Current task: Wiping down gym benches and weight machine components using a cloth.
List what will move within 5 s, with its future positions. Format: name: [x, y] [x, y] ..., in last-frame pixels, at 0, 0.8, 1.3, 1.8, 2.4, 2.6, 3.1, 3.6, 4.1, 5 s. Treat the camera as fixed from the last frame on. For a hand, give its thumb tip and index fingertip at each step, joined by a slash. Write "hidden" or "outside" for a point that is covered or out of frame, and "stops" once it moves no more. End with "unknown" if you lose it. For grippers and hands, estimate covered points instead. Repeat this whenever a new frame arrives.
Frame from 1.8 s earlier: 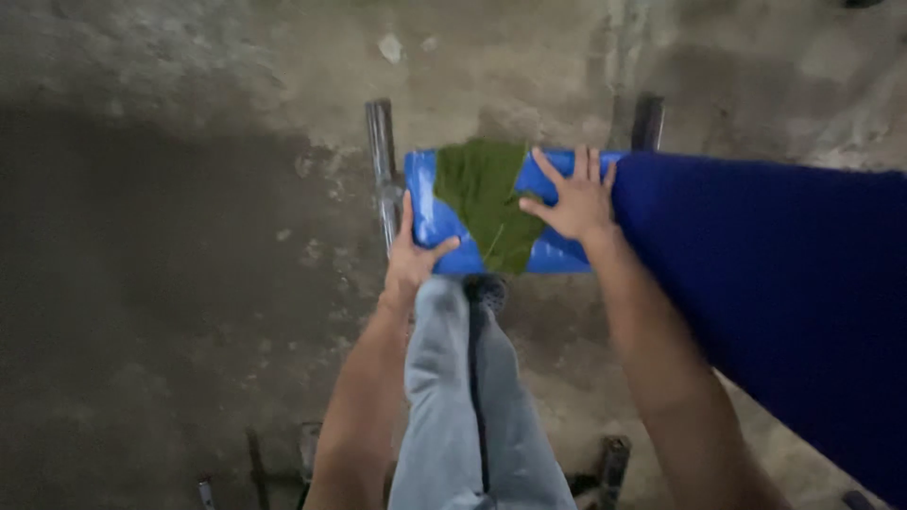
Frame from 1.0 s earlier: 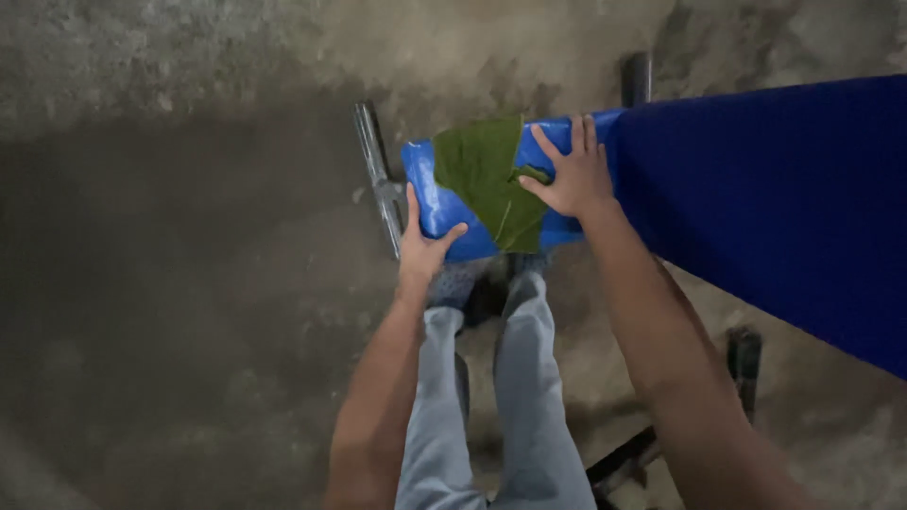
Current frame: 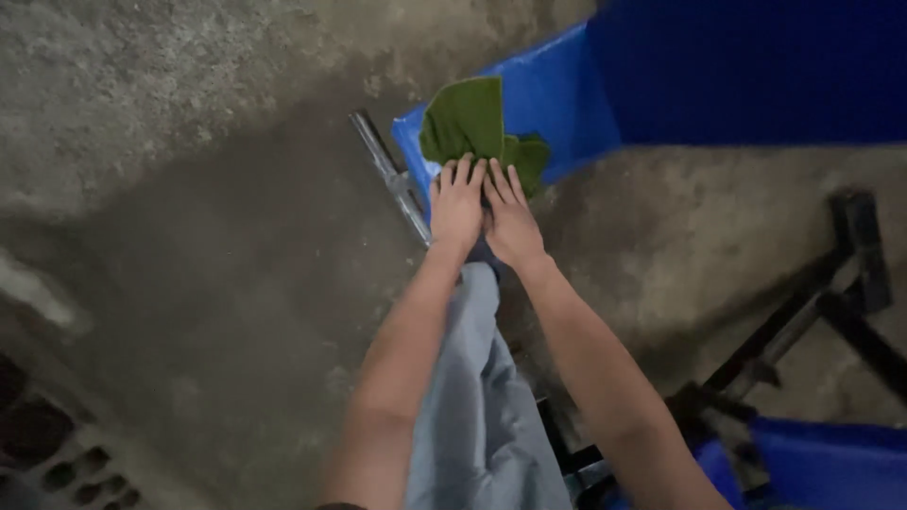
green cloth: [476, 135] [498, 138] [552, 126] [520, 139] [493, 156] [477, 167] [486, 168] [496, 164] [576, 108] [563, 120]
left hand: [480, 194]/[482, 161] [451, 169]/[472, 146] [509, 145]/[527, 116] [485, 158]/[506, 129] [452, 172]/[474, 150] [440, 180]/[461, 160] [455, 183]/[476, 165] [462, 181]/[484, 156] [533, 127]/[557, 96] [518, 139]/[545, 112]
right hand: [488, 211]/[487, 173] [481, 159]/[524, 160] [519, 144]/[567, 140] [495, 158]/[535, 140] [462, 170]/[493, 159] [452, 177]/[483, 168] [473, 181]/[505, 181] [474, 177]/[508, 173] [546, 118]/[584, 110] [543, 129]/[579, 132]

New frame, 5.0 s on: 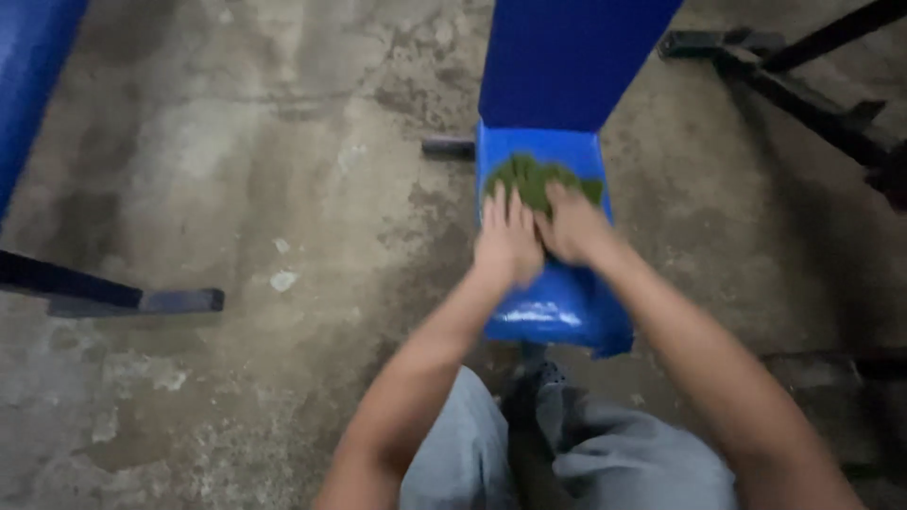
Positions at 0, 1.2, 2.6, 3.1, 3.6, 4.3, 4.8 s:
green cloth: [540, 186] [544, 163] [545, 232] [559, 251] [555, 275] [535, 351] [529, 363]
left hand: [539, 232]/[525, 198] [549, 199]/[533, 172] [564, 278]/[537, 248] [571, 289]/[544, 256] [556, 293]/[549, 272] [530, 386]/[526, 368] [524, 397]/[522, 387]
right hand: [538, 209]/[554, 181] [553, 186]/[558, 161] [557, 262]/[550, 232] [575, 282]/[574, 250] [560, 291]/[562, 279] [542, 381]/[541, 359] [534, 395]/[528, 369]

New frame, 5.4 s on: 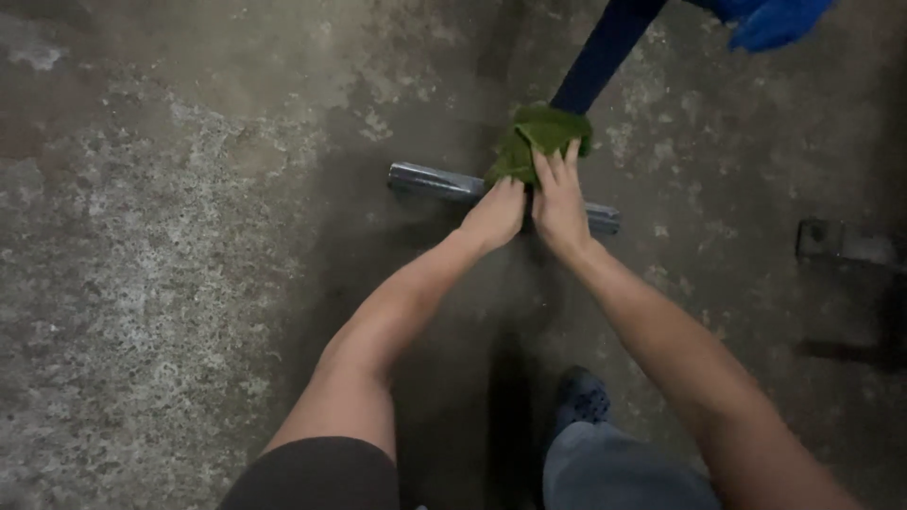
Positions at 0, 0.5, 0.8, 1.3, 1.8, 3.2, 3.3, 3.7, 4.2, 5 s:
green cloth: [540, 140] [578, 82] [521, 175] [483, 183] [434, 169] [595, 204] [602, 204] [574, 204] [579, 215] [600, 155]
left hand: [523, 197]/[528, 173] [551, 156]/[547, 141] [512, 218]/[511, 199] [451, 223]/[448, 196] [420, 210]/[421, 174] [582, 243]/[589, 208] [594, 247]/[602, 212] [544, 237]/[546, 202] [557, 249]/[566, 216] [581, 209]/[600, 159]
right hand: [545, 180]/[541, 137] [571, 149]/[575, 107] [533, 214]/[520, 175] [473, 228]/[482, 193] [442, 207]/[436, 177] [599, 243]/[598, 212] [606, 248]/[608, 214] [556, 242]/[551, 205] [576, 261]/[571, 221] [597, 206]/[602, 163]

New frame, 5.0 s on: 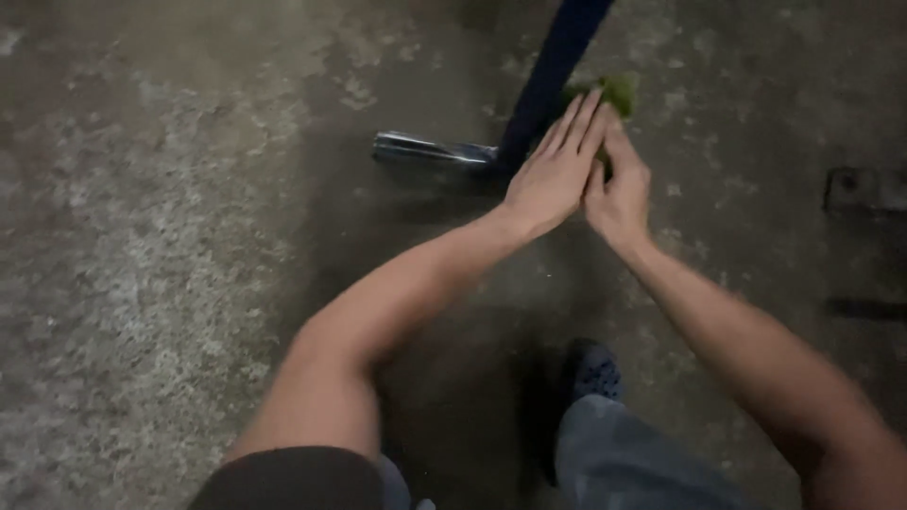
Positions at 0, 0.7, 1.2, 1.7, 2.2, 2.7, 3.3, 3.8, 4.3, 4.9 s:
green cloth: [599, 102] [503, 153] [430, 145] [473, 152] [408, 122] [198, 99] outside outside outside outside
left hand: [581, 163]/[600, 106] [475, 205]/[476, 152] [404, 185]/[401, 146] [461, 190]/[459, 155] [402, 168]/[386, 115] [214, 165]/[155, 96] outside outside outside outside
right hand: [598, 160]/[602, 111] [501, 204]/[483, 159] [428, 185]/[404, 150] [484, 194]/[457, 164] [422, 162]/[397, 111] [253, 139]/[180, 68] outside outside outside outside

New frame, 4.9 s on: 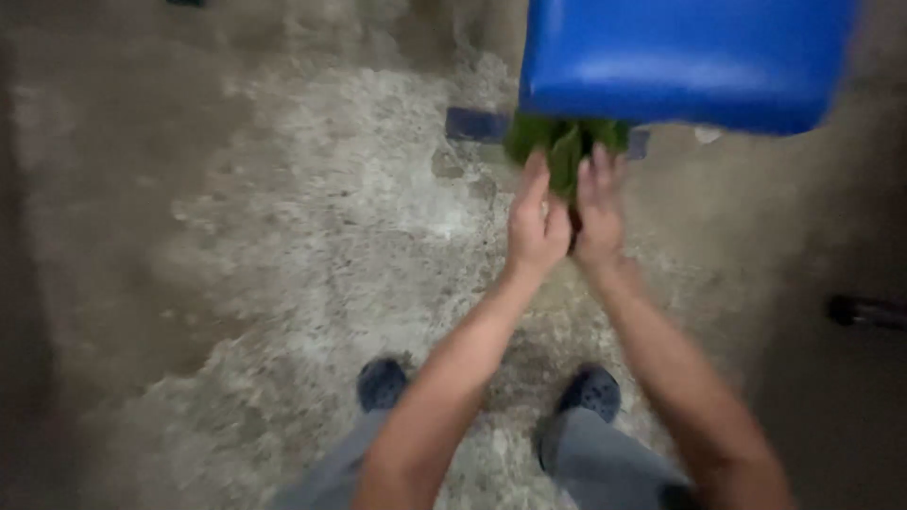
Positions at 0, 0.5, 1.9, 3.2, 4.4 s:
green cloth: [564, 147] [557, 150] [586, 132] [581, 150] [599, 181]
left hand: [557, 189]/[549, 150] [555, 182]/[554, 149] [583, 176]/[584, 140] [579, 188]/[577, 151] [584, 208]/[592, 170]
right hand: [565, 198]/[586, 160] [562, 185]/[567, 159] [585, 170]/[599, 148] [585, 193]/[596, 164] [605, 214]/[606, 181]

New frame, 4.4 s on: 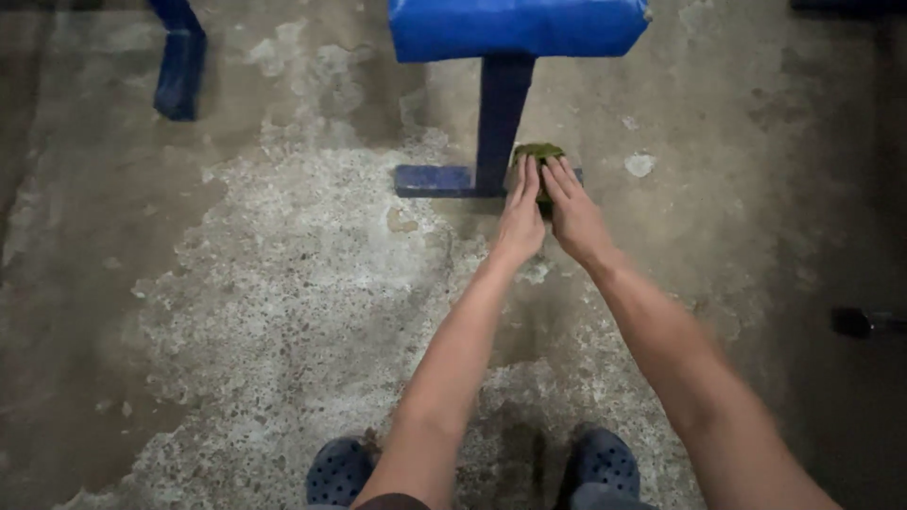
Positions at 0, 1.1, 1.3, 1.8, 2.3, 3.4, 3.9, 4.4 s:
green cloth: [539, 167] [544, 158] [537, 154] [554, 180] [423, 142] [425, 170] [427, 175] [459, 157]
left hand: [532, 199]/[527, 153] [539, 201]/[532, 172] [535, 199]/[523, 171] [563, 208]/[566, 175] [439, 197]/[423, 159] [424, 201]/[418, 169] [445, 208]/[441, 175] [487, 212]/[458, 177]
right hand: [554, 202]/[545, 165] [542, 192]/[536, 164] [531, 186]/[526, 159] [569, 193]/[565, 177] [448, 186]/[436, 155] [438, 193]/[433, 166] [453, 199]/[449, 174] [477, 203]/[461, 175]

